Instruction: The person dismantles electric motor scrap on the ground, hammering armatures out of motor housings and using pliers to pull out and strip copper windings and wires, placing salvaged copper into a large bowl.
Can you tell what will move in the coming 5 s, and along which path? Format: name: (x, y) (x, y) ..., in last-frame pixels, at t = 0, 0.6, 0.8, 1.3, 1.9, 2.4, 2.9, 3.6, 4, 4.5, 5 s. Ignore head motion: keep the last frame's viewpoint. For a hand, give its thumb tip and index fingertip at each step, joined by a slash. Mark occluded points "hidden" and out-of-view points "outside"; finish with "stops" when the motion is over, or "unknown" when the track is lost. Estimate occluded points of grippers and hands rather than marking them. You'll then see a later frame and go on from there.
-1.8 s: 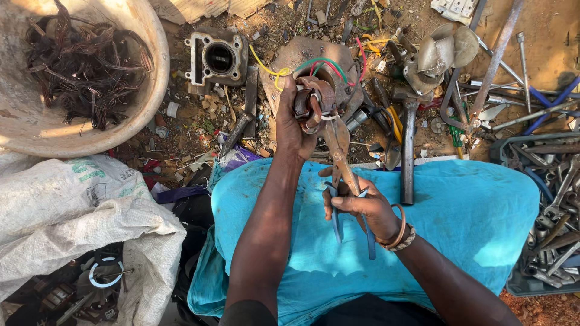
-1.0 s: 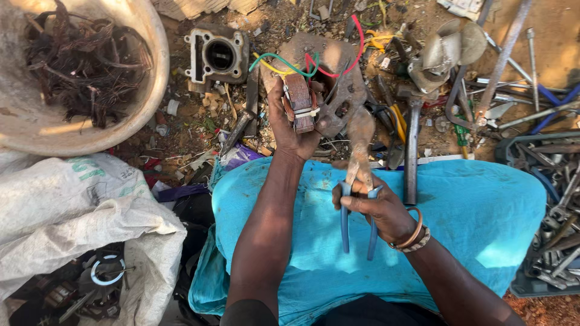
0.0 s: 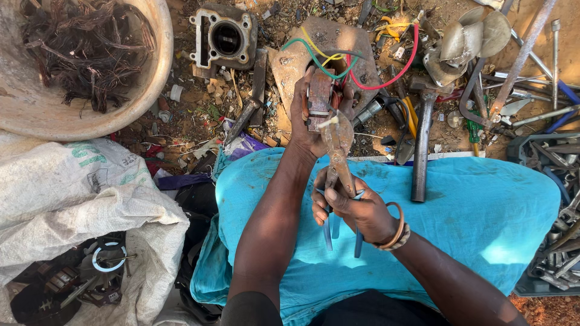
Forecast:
blue-handled metal snips: (341, 174) (384, 167) (404, 161) (391, 156) (388, 128) (389, 125) (392, 117) (392, 121) (394, 121) (404, 146) (409, 150)
copper-wound motor stator: (323, 98) (327, 78) (342, 90) (358, 97) (360, 99) (361, 97) (360, 94) (360, 93) (361, 91) (362, 89) (363, 87)
left hand: (304, 75)/(331, 69) (324, 87)/(323, 61) (355, 106)/(335, 59) (371, 112)/(351, 70) (368, 112)/(357, 65) (370, 116)/(360, 65) (375, 116)/(368, 63) (375, 114)/(363, 90) (365, 113)/(363, 91) (370, 112)/(367, 93) (372, 111)/(369, 93)
right hand: (329, 193)/(316, 184) (385, 202)/(364, 149) (381, 185)/(384, 149) (389, 186)/(369, 164) (381, 164)/(409, 126) (382, 159)/(411, 121) (387, 153)/(411, 116) (387, 158)/(412, 121) (392, 158)/(418, 121) (390, 167)/(398, 133) (395, 169)/(398, 139)

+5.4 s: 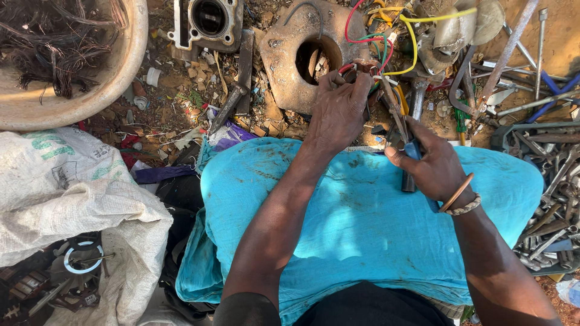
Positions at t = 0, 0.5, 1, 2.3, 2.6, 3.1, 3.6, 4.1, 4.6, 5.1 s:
blue-handled metal snips: (401, 129) (413, 106) (413, 99) (527, 59) (517, 79) stops
copper-wound motor stator: (359, 73) (363, 72) (366, 74) (346, 80) (352, 85) (346, 99) (342, 98) stops
metal-handled hammer: (416, 110) (416, 110) (416, 110) (416, 110) (500, 105) (478, 152) (499, 203) (504, 244) (464, 210) (441, 193)
left hand: (364, 95)/(368, 82) (365, 104)/(372, 96) (372, 109)/(381, 97) (343, 67)/(318, 34) (343, 77)/(310, 29) (348, 132)/(351, 71) (338, 137)/(349, 70) (339, 129)/(346, 65) (341, 132)/(349, 68) (337, 123)/(346, 65)
right hand: (387, 154)/(403, 120) (427, 146)/(436, 93) (439, 144)/(437, 95) (496, 77)/(544, 61) (407, 117)/(421, 106) (394, 117)/(390, 120) (400, 164)/(396, 166) (393, 179)/(402, 143) (377, 178)/(385, 146) (367, 183)/(374, 150)

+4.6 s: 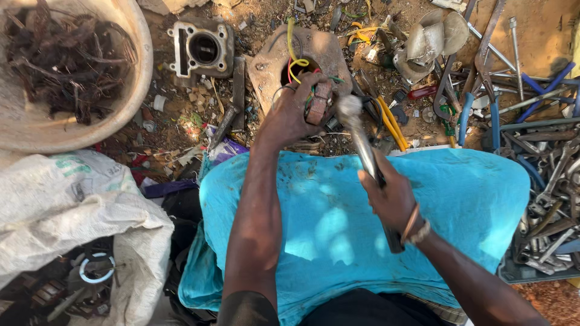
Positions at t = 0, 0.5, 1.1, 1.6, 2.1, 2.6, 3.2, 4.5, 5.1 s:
copper-wound motor stator: (317, 103) (317, 105) (313, 99) (306, 97) (301, 100) (306, 98) (302, 79) stops
motor end piece with colored wires: hidden hidden hidden hidden hidden hidden (273, 95) (269, 153) hidden
metal-handled hammer: (368, 163) (362, 165) (380, 158) (356, 160) (344, 147) (355, 153) (372, 191) (371, 201) (367, 183)
left hand: (325, 137)/(326, 79) (321, 129)/(322, 76) (326, 129)/(310, 74) (326, 120)/(306, 71) (322, 126)/(301, 72) (316, 131)/(304, 70) (269, 86)/(240, 47) (229, 160)/(259, 139) (242, 73)/(237, 68)
right hand: (359, 176)/(367, 147) (351, 181)/(357, 152) (365, 184)/(381, 148) (346, 183)/(358, 149) (336, 163)/(344, 131) (349, 165)/(348, 143) (373, 204)/(372, 179) (389, 172)/(387, 154) (363, 231)/(369, 195)

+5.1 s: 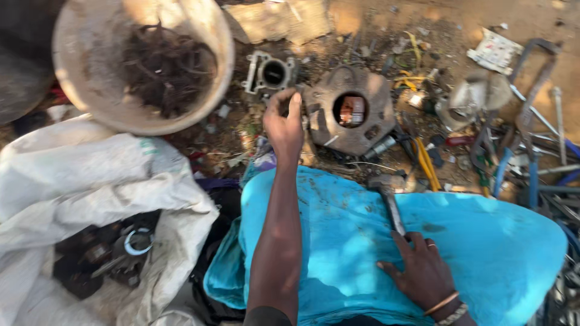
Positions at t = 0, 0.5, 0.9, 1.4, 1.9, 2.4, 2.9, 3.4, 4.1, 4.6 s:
copper-wound motor stator: (352, 110) (354, 106) (352, 119) (369, 128) (363, 133) (361, 133) (357, 133) (359, 136) (356, 141) (355, 142)
metal-handled hammer: (395, 216) (400, 228) (399, 231) (394, 232) (416, 223) (425, 180) (413, 191) (407, 176) (389, 189) (400, 230)
left hand: (301, 97)/(297, 93) (369, 117)/(349, 93) (355, 118)/(346, 103) (385, 135)/(380, 107) (372, 164)/(368, 106) (369, 162)/(366, 108) (366, 158)/(358, 109) (367, 155)/(360, 109) (360, 161)/(353, 108) (355, 160)/(357, 115)
right hand: (385, 262)/(395, 227) (399, 251)/(396, 212) (395, 248)/(393, 210) (390, 210)/(382, 210) (411, 216)/(414, 195) (411, 180)/(429, 152) (402, 194)/(419, 165) (395, 177)/(413, 149) (382, 177)/(385, 159) (396, 212)/(401, 200)

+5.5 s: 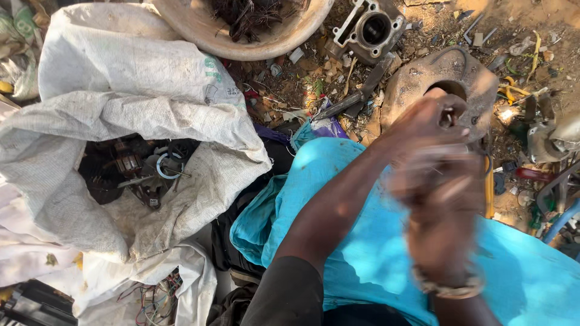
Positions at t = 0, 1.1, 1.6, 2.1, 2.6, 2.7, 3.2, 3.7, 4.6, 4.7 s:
copper-wound motor stator: (435, 172) (179, 199) stops
yellow-handled pliers: (489, 186) (489, 186) (489, 186) (489, 186) (489, 186) (489, 186) (489, 186) (489, 186) (490, 176) (482, 174)
small metal cylinder with cable: (451, 158) (451, 158) (451, 158) (451, 158) (465, 153) (467, 152) (457, 137) (460, 159) (450, 128) (449, 120)
left hand: (465, 134)/(462, 109) (342, 37)/(354, 35) (328, 48)/(336, 43) (471, 118)/(472, 111) (480, 164)/(491, 156) (489, 165)/(502, 160) (482, 129)/(481, 117) (477, 118)/(483, 117) (474, 121)/(479, 113) (475, 141)/(479, 111)
right hand: (464, 184)/(441, 163) (435, 80)/(439, 31) (404, 301)/(412, 275) (464, 288)/(463, 279) (461, 295)/(465, 287) (459, 298)/(469, 286) (449, 210)/(464, 192) (437, 176)/(455, 150) (487, 174)/(506, 168) (474, 178)/(502, 171)

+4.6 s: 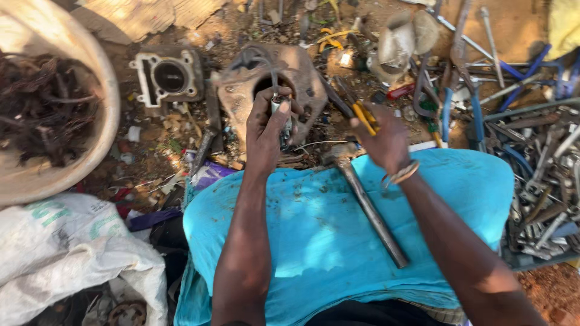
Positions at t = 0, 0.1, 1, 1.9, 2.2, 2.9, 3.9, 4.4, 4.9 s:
yellow-handled pliers: (362, 116) (362, 115) (387, 141) (375, 136) (367, 136) (368, 140) (329, 199) (327, 192) (337, 194)
small metal cylinder with cable: (282, 118) (276, 112) (300, 109) (299, 127) (306, 127) (307, 123) (302, 141) (307, 138) (312, 143)
left hand: (285, 106)/(288, 94) (302, 119)/(286, 93) (319, 118)/(299, 92) (298, 135)/(312, 100) (310, 133)/(322, 116) (311, 139)/(324, 99) (285, 116)/(327, 140) (294, 115)/(329, 137) (314, 168)/(332, 137)
right hand: (353, 121)/(365, 104) (352, 126)/(371, 104) (373, 154)/(363, 137) (362, 158)/(360, 133) (358, 154)/(356, 119) (365, 156)/(363, 118) (329, 201)/(297, 197) (326, 202)/(301, 200) (338, 199)/(313, 202)

